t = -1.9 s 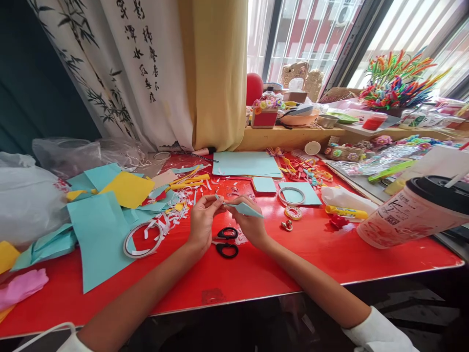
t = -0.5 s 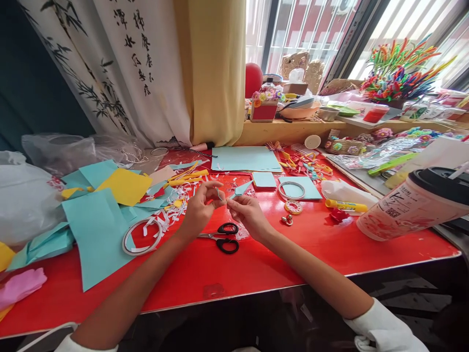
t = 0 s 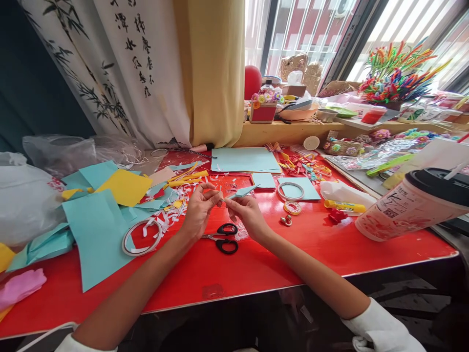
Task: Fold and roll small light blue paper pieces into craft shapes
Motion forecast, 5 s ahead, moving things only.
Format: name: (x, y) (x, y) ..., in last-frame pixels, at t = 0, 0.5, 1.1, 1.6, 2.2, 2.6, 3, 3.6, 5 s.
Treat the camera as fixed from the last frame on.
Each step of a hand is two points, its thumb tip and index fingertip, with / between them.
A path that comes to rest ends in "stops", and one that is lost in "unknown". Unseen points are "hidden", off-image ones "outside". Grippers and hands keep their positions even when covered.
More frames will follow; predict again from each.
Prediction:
small folded light blue paper piece: (243, 192) (244, 188) (240, 183) (235, 182) (235, 184) (236, 183) (235, 185) (234, 187) (226, 180)
left hand: (223, 195)/(216, 189) (223, 196)/(223, 191) (227, 202)/(231, 199) (225, 201)/(231, 201) (226, 203)/(227, 202) (227, 201)/(230, 201) (228, 205)/(230, 203) (227, 206)/(231, 203) (229, 203)/(229, 202)
right hand: (228, 200)/(229, 209) (228, 198)/(229, 207) (230, 197)/(231, 202) (230, 197)/(227, 203) (229, 205)/(228, 209) (229, 202)/(229, 205) (229, 204)/(231, 207) (228, 206)/(230, 207) (231, 195)/(230, 198)

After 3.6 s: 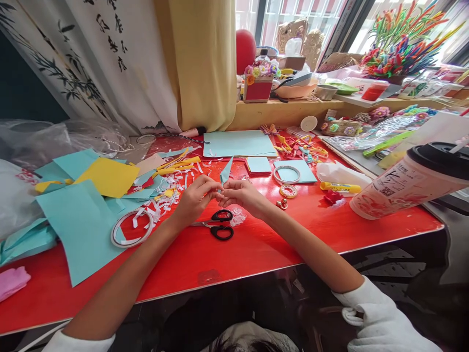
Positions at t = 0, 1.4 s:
small folded light blue paper piece: (226, 171) (217, 164)
right hand: (221, 193)/(223, 193) (223, 180)/(223, 183)

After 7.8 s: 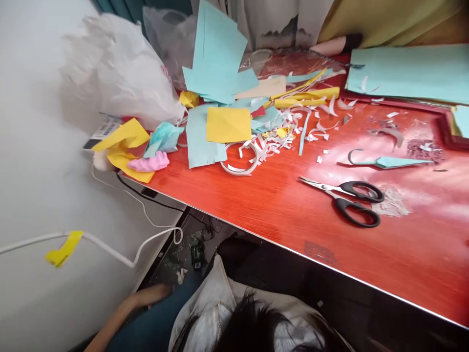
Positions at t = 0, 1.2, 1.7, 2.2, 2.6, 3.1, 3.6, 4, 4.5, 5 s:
small folded light blue paper piece: (392, 162) (392, 162) (392, 162) (392, 162) (392, 162) (378, 148) (401, 129) (436, 116) outside outside

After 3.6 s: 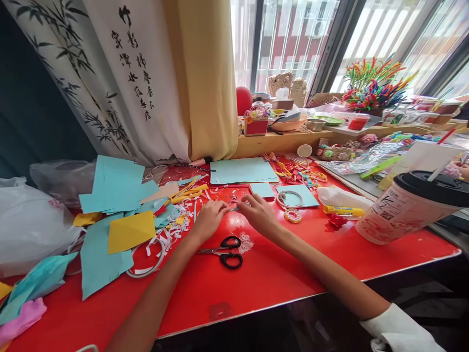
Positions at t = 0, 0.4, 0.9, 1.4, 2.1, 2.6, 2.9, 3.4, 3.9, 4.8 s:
small folded light blue paper piece: (234, 207) (236, 203) (240, 194) (241, 210) stops
white double-sided tape roll: (289, 198) (289, 198) (289, 198) (289, 198) (289, 198) (287, 199) (300, 169) (242, 206) (242, 208) (239, 220)
left hand: (228, 207)/(229, 210) (229, 203)/(228, 202) (242, 211)/(240, 210) (236, 217)/(242, 215) (226, 201)/(225, 194) (224, 201)/(219, 194) (232, 212)/(227, 205) (234, 204)/(237, 197) (241, 212)/(244, 211) (244, 212)/(243, 212)
right hand: (239, 210)/(237, 207) (246, 207)/(240, 202) (243, 204)/(244, 217) (241, 212)/(232, 212) (238, 223)/(238, 220) (288, 205)/(287, 204) (304, 177)/(299, 167) (260, 201)/(250, 200) (248, 215)/(246, 214) (249, 215)/(243, 217)

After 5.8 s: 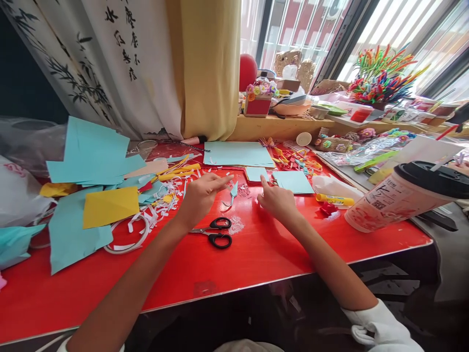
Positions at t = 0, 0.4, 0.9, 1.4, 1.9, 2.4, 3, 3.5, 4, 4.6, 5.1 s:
white double-sided tape roll: (263, 199) (276, 199) stops
left hand: (225, 186)/(235, 180) (228, 185)/(228, 187) (231, 186)/(231, 192) (231, 188)/(232, 190) (232, 189)/(233, 190) (233, 188)/(233, 190) stops
right hand: (262, 193)/(263, 177) (227, 208)/(225, 207) (242, 190)/(236, 193) (240, 194)/(232, 195) (239, 195)/(236, 201) (240, 193)/(238, 201) (241, 192)/(235, 197) (241, 193)/(239, 202) (240, 194)/(239, 203) (240, 194)/(237, 201) (240, 195)/(234, 195)

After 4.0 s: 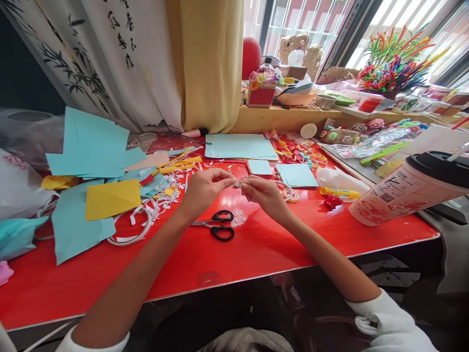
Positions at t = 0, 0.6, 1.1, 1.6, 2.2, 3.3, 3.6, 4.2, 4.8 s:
left hand: (237, 179)/(238, 182) (238, 180)/(236, 183) (239, 180)/(238, 184) (237, 177)/(229, 161) (235, 176)/(237, 183) (239, 185)/(243, 180) (237, 181)/(240, 181) (229, 189)/(232, 190) (209, 187)/(220, 187)
right hand: (243, 185)/(242, 195) (243, 186)/(239, 194) (243, 187)/(236, 187) (245, 184)/(238, 183) (242, 188)/(238, 191) (246, 185)/(242, 188) (248, 184)/(243, 188) (247, 184)/(240, 181) (248, 183)/(237, 179)

